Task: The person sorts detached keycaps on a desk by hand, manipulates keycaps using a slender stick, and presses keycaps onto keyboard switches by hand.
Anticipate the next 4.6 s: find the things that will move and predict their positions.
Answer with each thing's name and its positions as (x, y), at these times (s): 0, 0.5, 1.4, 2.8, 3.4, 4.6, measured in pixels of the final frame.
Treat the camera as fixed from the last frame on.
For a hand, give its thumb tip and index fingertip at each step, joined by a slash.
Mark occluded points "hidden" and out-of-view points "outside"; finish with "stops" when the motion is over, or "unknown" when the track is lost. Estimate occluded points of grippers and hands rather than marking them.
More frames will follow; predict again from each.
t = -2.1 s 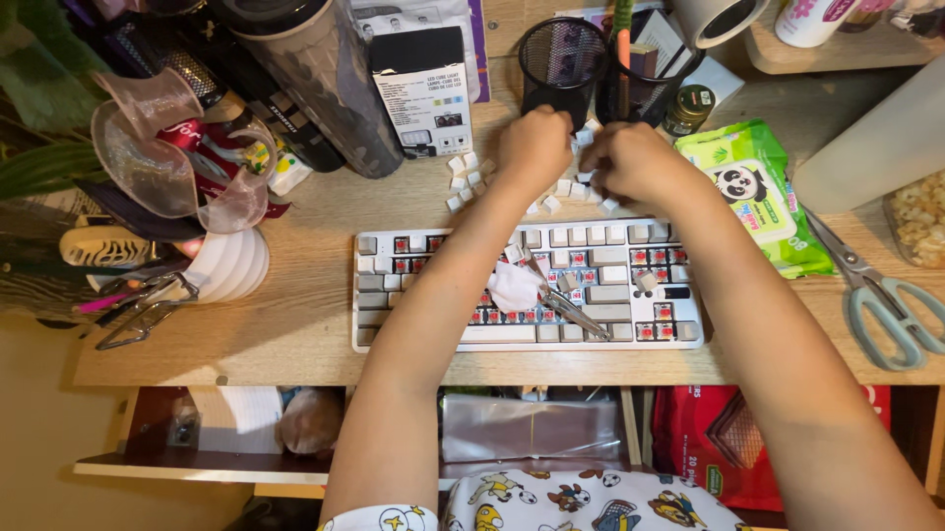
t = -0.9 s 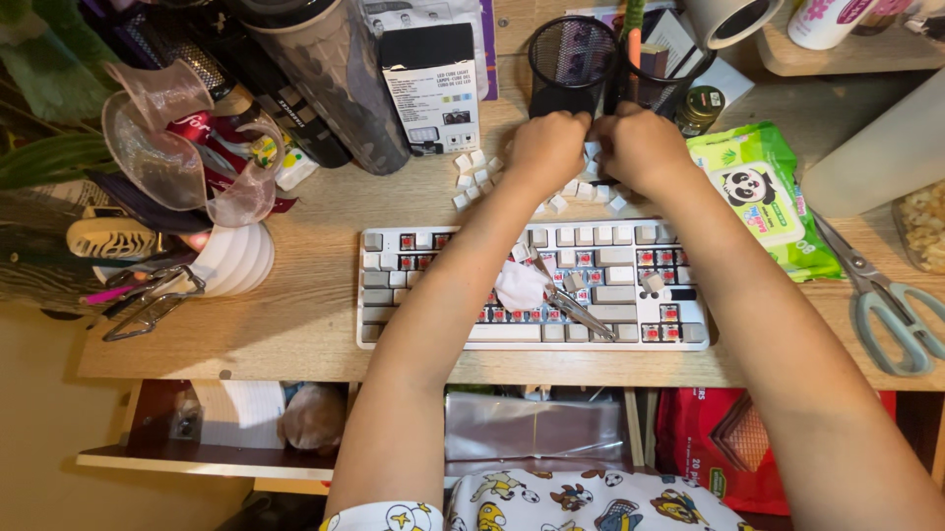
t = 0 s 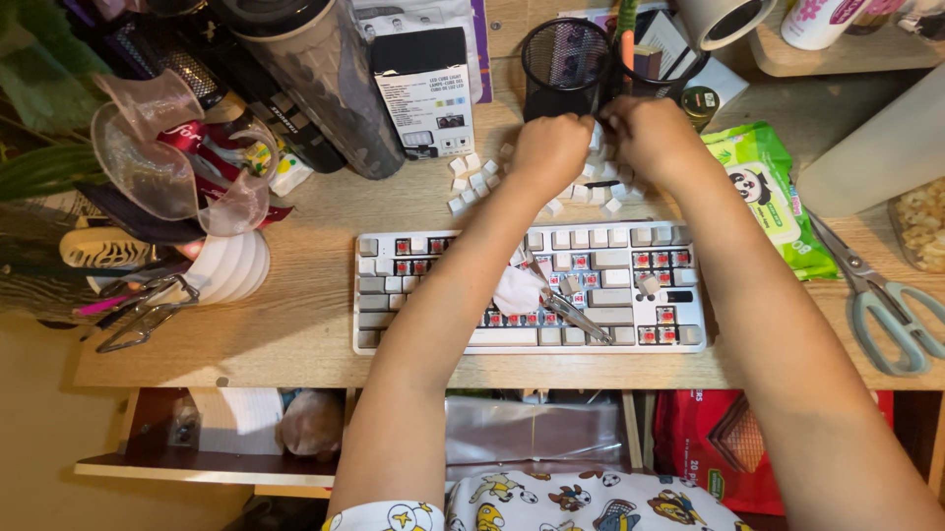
white keycap: hidden hidden hidden (532, 204) (503, 193) (522, 205)
left hand: (578, 139)/(582, 131) (574, 146)/(579, 140) (608, 154)/(616, 153) (544, 214)/(535, 192) (512, 202)/(507, 184) (526, 208)/(526, 197)
right hand: (615, 123)/(601, 108) (612, 151)/(598, 133) (653, 163)/(644, 150) (547, 204)/(540, 168) (540, 206)/(530, 199) (541, 218)/(541, 213)

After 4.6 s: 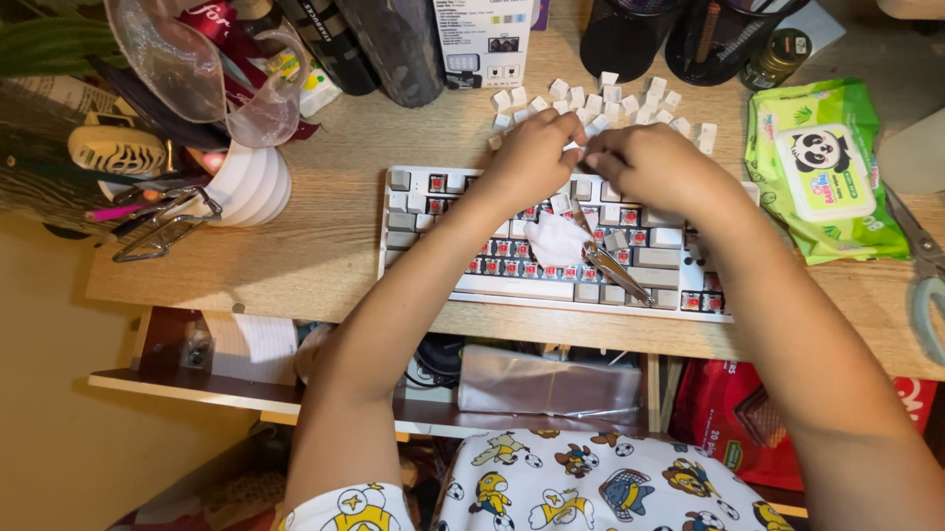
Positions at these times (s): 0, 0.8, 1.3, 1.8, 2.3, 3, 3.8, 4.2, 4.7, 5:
slender pink stick: hidden hidden hidden (759, 17) (736, 36) (682, 30) (518, 92) (474, 95) (475, 94) (474, 110)
white keycap: (571, 148) (615, 138) (625, 128) (630, 99) (619, 83) (560, 90) (491, 122) (476, 143) (447, 131) (478, 161)
left hand: (575, 151)/(578, 139) (627, 147)/(625, 125) (638, 138)/(638, 115) (639, 104)/(645, 78) (617, 85)/(626, 62) (557, 98)/(562, 74) (491, 133)/(482, 108) (466, 162)/(454, 123) (439, 145)/(428, 124) (460, 174)/(454, 154)
right hand: (593, 163)/(592, 157) (666, 167)/(657, 162) (651, 170)/(662, 153) (729, 29)/(745, 18) (702, 41)/(727, 30) (652, 39)/(671, 32) (504, 122)/(501, 113) (473, 139)/(466, 110) (476, 133)/(466, 115) (474, 145)/(464, 132)

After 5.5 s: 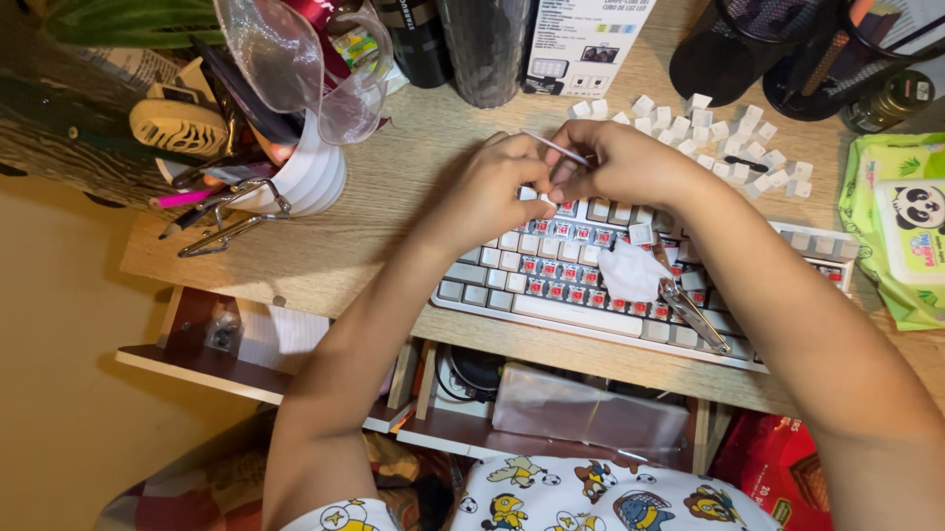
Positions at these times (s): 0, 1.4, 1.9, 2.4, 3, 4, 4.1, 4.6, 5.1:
slender pink stick: (563, 150) (758, 110) (765, 96) (732, 108) (716, 109) (730, 100) (751, 100) (892, 89) (887, 96)
left hand: (552, 217)/(545, 198) (706, 120)/(707, 119) (685, 110)/(697, 103) (684, 98)/(688, 98) (693, 111)/(666, 101) (632, 126)/(643, 122) (630, 127)/(640, 119) (703, 133)/(711, 123) (744, 149)/(755, 147)
right hand: (556, 199)/(549, 167) (760, 137)/(749, 124) (763, 123)/(752, 112) (738, 127)/(732, 125) (721, 132)/(709, 122) (710, 124)/(705, 141) (723, 119)/(714, 137) (852, 122)/(845, 115) (853, 138)/(864, 124)

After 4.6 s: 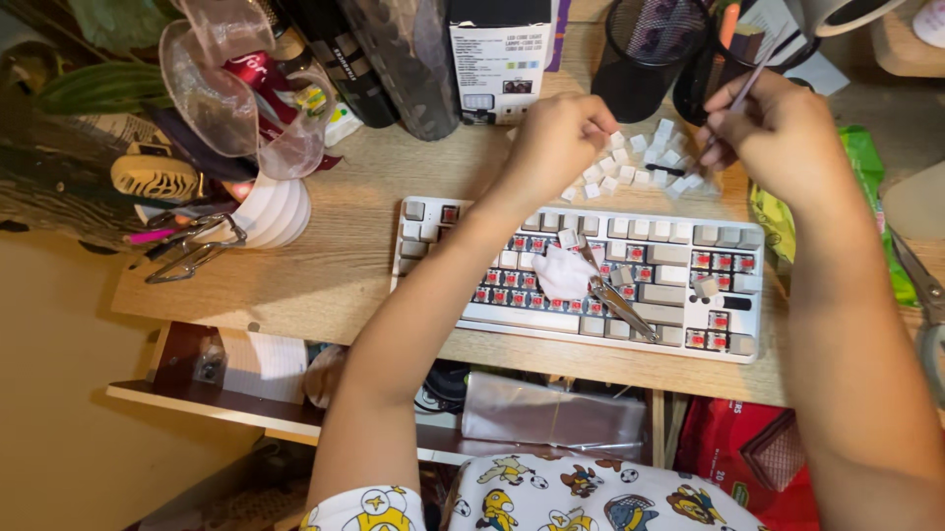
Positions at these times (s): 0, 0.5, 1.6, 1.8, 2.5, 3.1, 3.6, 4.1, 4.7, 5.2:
slender pink stick: (747, 86) (749, 91) (784, 99) (781, 89) (738, 74) (667, 54) (657, 43) (658, 66) (651, 72) (540, 149)
white keycap: hidden hidden (667, 132) (658, 129) (628, 108) (578, 114) (556, 105) (571, 113) (561, 138) (523, 183)
left hand: (603, 137)/(608, 127) (651, 148)/(660, 145) (661, 122)/(671, 114) (651, 124)/(663, 115) (622, 99)/(632, 89) (570, 104)/(580, 98) (549, 101)/(559, 92) (558, 104)/(572, 96) (547, 135)/(561, 127) (498, 219)/(503, 180)
right hand: (722, 116)/(717, 110) (730, 130)/(737, 117) (731, 101)/(757, 93) (721, 96)/(743, 97) (683, 74)/(709, 72) (618, 70)/(637, 64) (598, 69)/(621, 66) (605, 79)/(628, 77) (596, 106)/(618, 98) (536, 172)/(528, 166)

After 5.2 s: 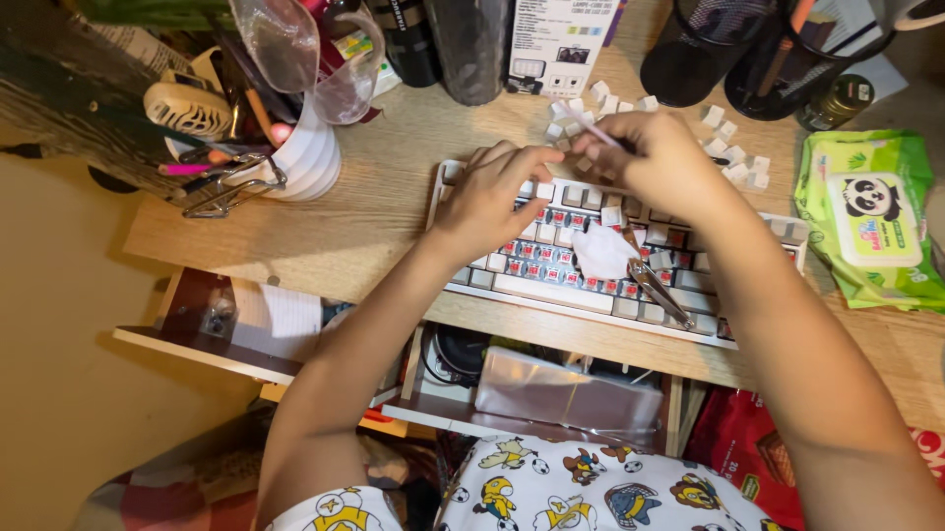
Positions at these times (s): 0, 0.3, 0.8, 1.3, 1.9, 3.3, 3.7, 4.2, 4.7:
slender pink stick: (595, 130) (573, 140) (537, 163) (534, 160) (529, 164) (668, 108) (734, 78) (741, 103) (772, 114)
white keycap: (571, 165) (545, 190) hidden hidden (543, 193) hidden hidden hidden hidden
white keycap: hidden hidden hidden hidden hidden hidden hidden (650, 171) (644, 134)
left hand: (542, 199)/(556, 158) (548, 206)/(552, 182) (546, 204)/(543, 184) (544, 203)/(541, 183) (540, 204)/(542, 187) (619, 167)/(619, 162) (653, 147)/(652, 137) (647, 168)/(641, 158) (629, 123)/(650, 118)
right hand: (588, 153)/(579, 147) (563, 173)/(563, 163) (554, 187)/(558, 174) (555, 187)/(559, 174) (556, 193)/(564, 179) (672, 137)/(669, 136) (708, 117)/(704, 144) (685, 154)/(685, 142) (686, 129)/(705, 124)

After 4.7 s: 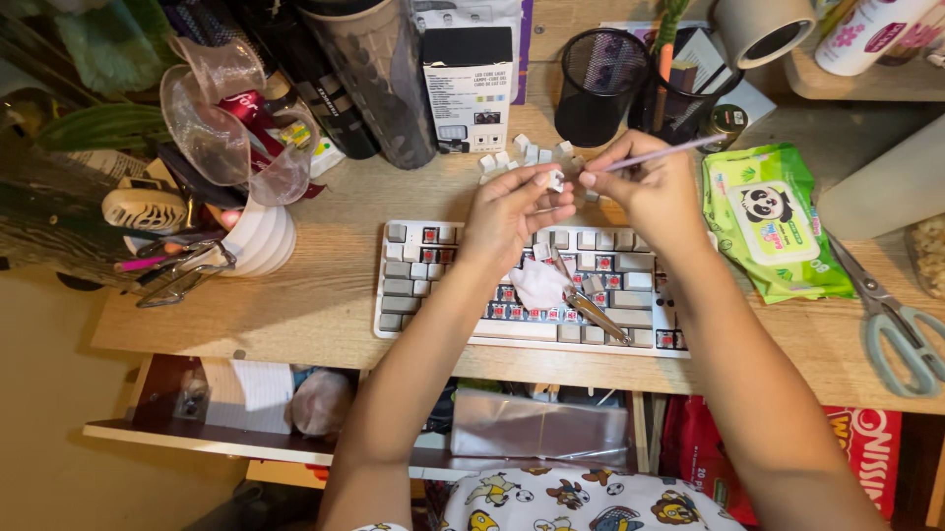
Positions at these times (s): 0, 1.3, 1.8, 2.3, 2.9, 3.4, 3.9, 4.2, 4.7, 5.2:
slender pink stick: (653, 155) (514, 163) (446, 202) (430, 202) (431, 207) (415, 206) (529, 193) (575, 213) (594, 225) (616, 230)
white keycap: (555, 181) (455, 202) (440, 219) (426, 235) hidden hidden hidden (429, 247) stops
left hand: (541, 175)/(558, 167) (459, 204)/(453, 190) (432, 226)/(422, 226) (421, 224)/(418, 225) (420, 230)/(413, 225) (421, 232)/(414, 230) (493, 249)/(483, 230) (547, 246)/(536, 235) (571, 326)/(563, 300) (606, 318)/(590, 298)
right hand: (587, 175)/(601, 169) (493, 174)/(499, 202) (443, 225)/(450, 221) (436, 239)/(439, 221) (436, 234)/(437, 223) (433, 234)/(434, 222) (520, 217)/(522, 212) (560, 224)/(566, 222) (609, 245)/(594, 224) (631, 251)/(619, 234)

